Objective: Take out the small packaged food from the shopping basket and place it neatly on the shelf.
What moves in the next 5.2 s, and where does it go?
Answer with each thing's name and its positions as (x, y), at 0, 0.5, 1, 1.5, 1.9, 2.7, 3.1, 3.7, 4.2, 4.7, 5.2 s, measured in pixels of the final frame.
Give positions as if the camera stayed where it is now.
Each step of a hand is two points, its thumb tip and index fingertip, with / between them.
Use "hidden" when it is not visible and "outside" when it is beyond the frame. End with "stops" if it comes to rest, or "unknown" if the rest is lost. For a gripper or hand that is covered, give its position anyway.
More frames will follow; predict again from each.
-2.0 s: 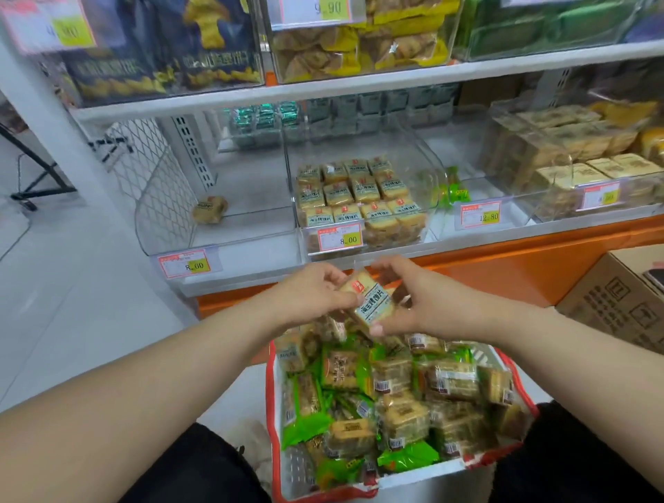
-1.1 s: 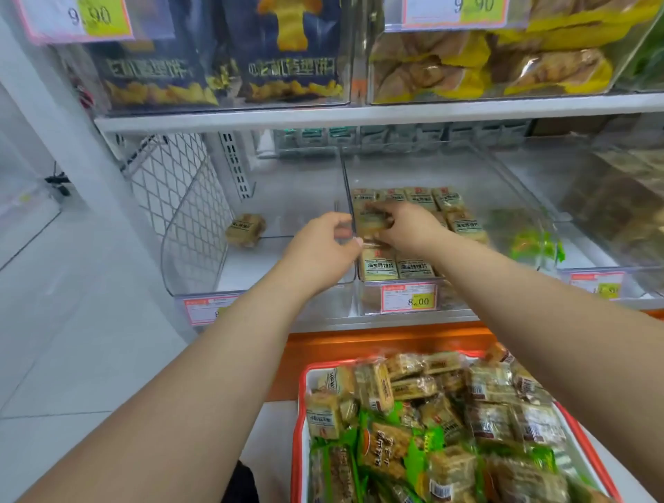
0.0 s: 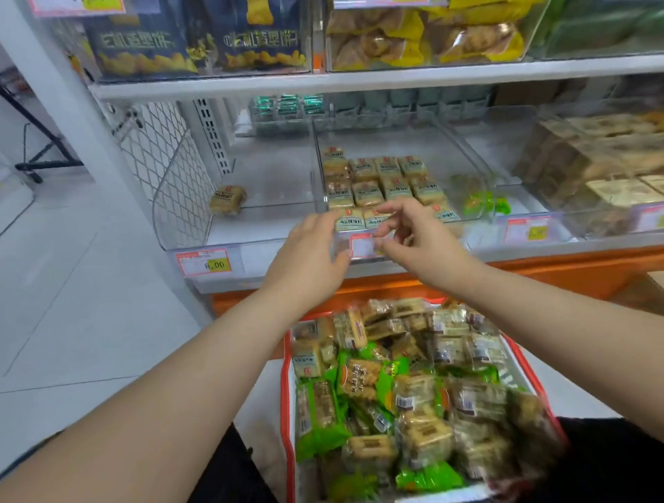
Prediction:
small tan cracker packet: (370, 451) (374, 452) (381, 436) (390, 360) (389, 285) (369, 165) (361, 157) stops
small tan cracker packet: (410, 351) (410, 351) (410, 351) (410, 351) (410, 351) (410, 351) (410, 351) (410, 351) (410, 351) (407, 351) (406, 380)
left hand: (350, 246)/(340, 208) (373, 466)/(358, 426) (365, 439)/(377, 421) (377, 334)/(373, 327) (386, 269)/(378, 269) (338, 196)/(327, 182) (339, 195)/(329, 182) (343, 201)/(332, 186) (356, 275)/(362, 262) (361, 373)/(362, 365) (396, 371)/(400, 381)
right hand: (374, 240)/(376, 210) (392, 440)/(386, 417) (411, 390)/(412, 397) (401, 363)/(401, 358) (376, 316)/(390, 255) (354, 177)/(374, 158) (350, 165)/(365, 148) (353, 171)/(378, 150) (400, 252)/(396, 242) (395, 405)/(404, 353) (417, 382)/(411, 354)

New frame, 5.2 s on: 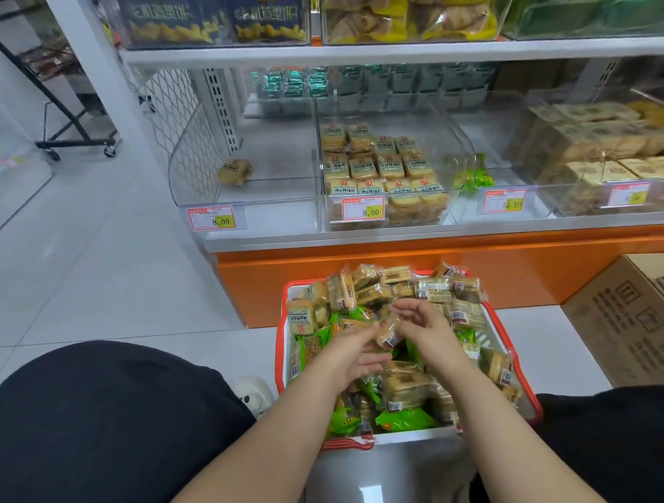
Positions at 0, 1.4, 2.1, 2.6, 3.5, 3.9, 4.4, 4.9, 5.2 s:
small tan cracker packet: (388, 332) (404, 144) (380, 137) stops
small tan cracker packet: (466, 314) (466, 314) (466, 314) (466, 314) (464, 308) (441, 272) (452, 223) (425, 153) (416, 142)
left hand: (378, 319)/(381, 330) (419, 154)/(411, 116) (389, 146)/(391, 125) (404, 155)/(413, 140) (411, 290)/(427, 274) (449, 305)/(452, 229) (477, 242)/(456, 186) (439, 170)/(428, 127) (429, 154)/(420, 124)
right hand: (396, 327)/(392, 305) (449, 170)/(447, 156) (449, 176)/(447, 149) (469, 172)/(464, 149) (465, 320)/(462, 301) (461, 251)/(435, 246) (469, 198)/(430, 203) (467, 168)/(469, 155) (462, 176)/(463, 156)

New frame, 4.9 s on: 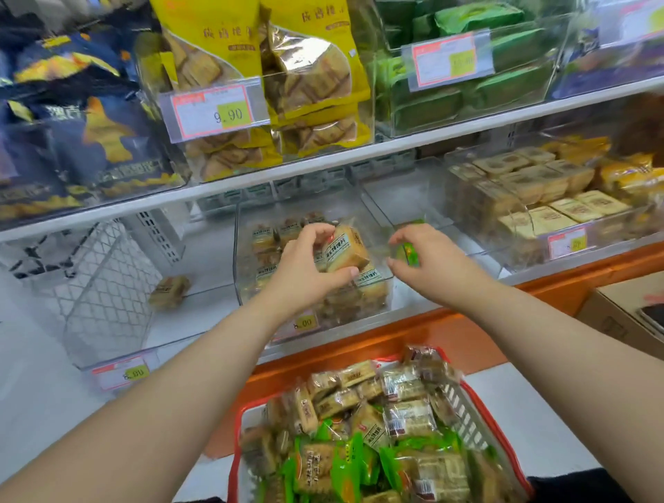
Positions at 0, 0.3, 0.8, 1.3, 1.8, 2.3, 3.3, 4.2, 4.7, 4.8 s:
small tan cracker packet: (343, 251) (345, 227) (341, 219) stops
small tan cracker packet: (441, 477) (441, 477) (441, 477) (441, 477) (441, 477) (425, 477) (320, 353) (262, 258) stops
left hand: (356, 271)/(336, 228) (357, 240)/(343, 210) (349, 227)/(342, 205) (349, 237)/(350, 216) (366, 373)/(369, 361) (369, 487)/(375, 454) (323, 390)/(306, 311) (262, 309)/(244, 274) (268, 311)/(244, 271) (268, 311)/(241, 268)
right hand: (387, 261)/(388, 245) (388, 267)/(385, 243) (384, 268)/(385, 242) (384, 270)/(384, 242) (395, 354)/(398, 333) outside/(419, 436) (319, 361)/(338, 348) (261, 262)/(278, 261) stops

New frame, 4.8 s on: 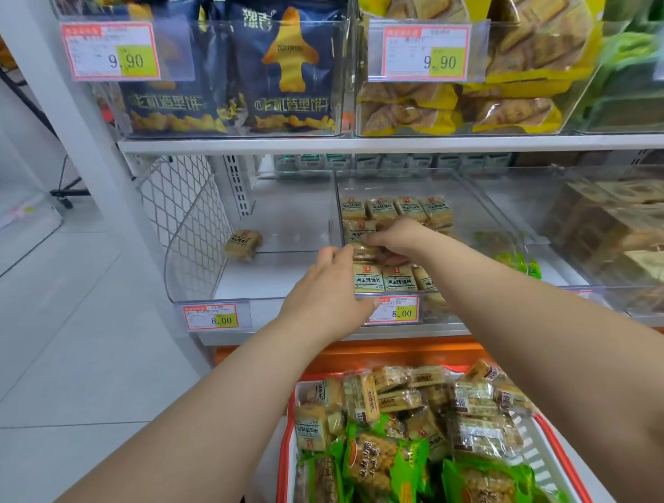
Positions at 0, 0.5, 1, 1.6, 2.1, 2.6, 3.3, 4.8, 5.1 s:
small tan cracker packet: outside outside outside outside (473, 480) (439, 281) (391, 237) (393, 243) (393, 243)
left hand: (381, 294)/(353, 240) (402, 327)/(389, 286) outside (442, 495)/(432, 487) (468, 476)/(477, 420) (457, 313)/(443, 243) (395, 250)/(404, 220) outside outside/(475, 490)
right hand: (359, 238)/(375, 245) (424, 304)/(423, 301) outside outside (496, 480)/(489, 463) (464, 283)/(463, 289) (462, 286)/(466, 267) outside (491, 489)/outside

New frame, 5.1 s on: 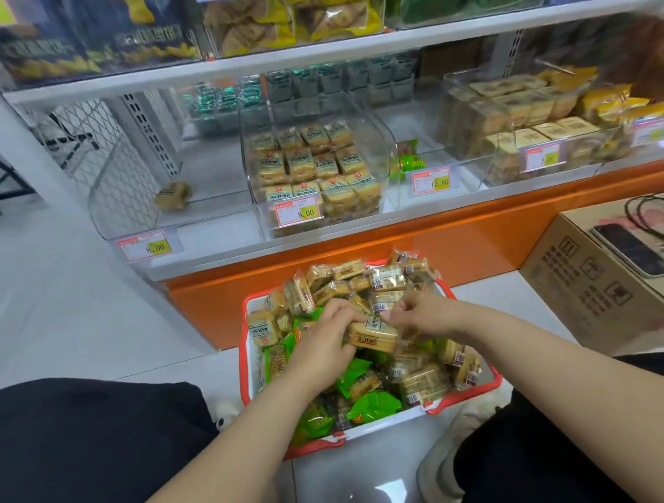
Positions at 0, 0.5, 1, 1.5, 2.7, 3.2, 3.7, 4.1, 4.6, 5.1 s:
small tan cracker packet: (372, 334) (361, 290) (333, 190) (333, 148) (325, 158) stops
small tan cracker packet: (452, 352) (452, 352) (452, 352) (452, 352) (452, 352) (447, 347) (399, 323) (399, 291) (368, 245) (362, 187)
left hand: (352, 342)/(367, 317) (375, 299)/(355, 259) (344, 204)/(329, 158) (338, 152)/(334, 127) (376, 272)/(378, 263) (404, 383)/(399, 356) (409, 331)/(399, 310) (378, 307)/(390, 278) (388, 263)/(358, 203) (366, 220)/(373, 138)
right hand: (378, 314)/(392, 322) (365, 295)/(363, 296) (360, 167)/(370, 171) (376, 187)/(383, 156) (397, 291)/(395, 276) (453, 344)/(449, 331) (411, 301)/(413, 312) (402, 247)/(403, 277) (381, 247)/(379, 254) (359, 165)/(362, 174)

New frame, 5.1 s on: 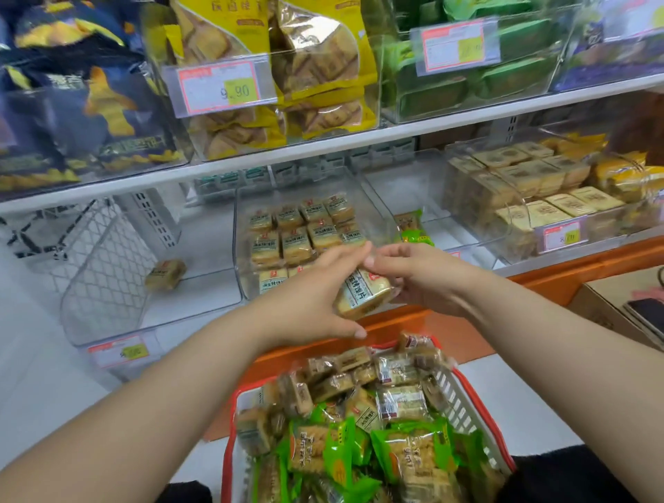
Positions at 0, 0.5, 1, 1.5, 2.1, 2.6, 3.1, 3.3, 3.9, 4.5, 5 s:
small tan cracker packet: (362, 289) (361, 266) (353, 200) (350, 225) stops
small tan cracker packet: (430, 499) (430, 499) (430, 499) (430, 499) (430, 499) (430, 499) outside (381, 471) (352, 414) (267, 247) (263, 278)
left hand: (367, 333)/(373, 237) (371, 300)/(378, 226) (368, 210)/(343, 185) (360, 237)/(351, 209) (355, 239)/(350, 221) (382, 457)/(382, 455) outside/(383, 502) (361, 452)/(376, 469) (340, 397)/(335, 378) (230, 299)/(219, 259) (248, 304)/(243, 263)
right hand: (358, 266)/(362, 274) (374, 222)/(367, 238) (393, 250)/(382, 222) (388, 256)/(380, 220) (394, 272)/(388, 235) (421, 451)/(417, 427) outside/(437, 493) (393, 491)/(393, 464) (331, 456)/(354, 389) (248, 261)/(276, 238) (250, 275)/(270, 267)

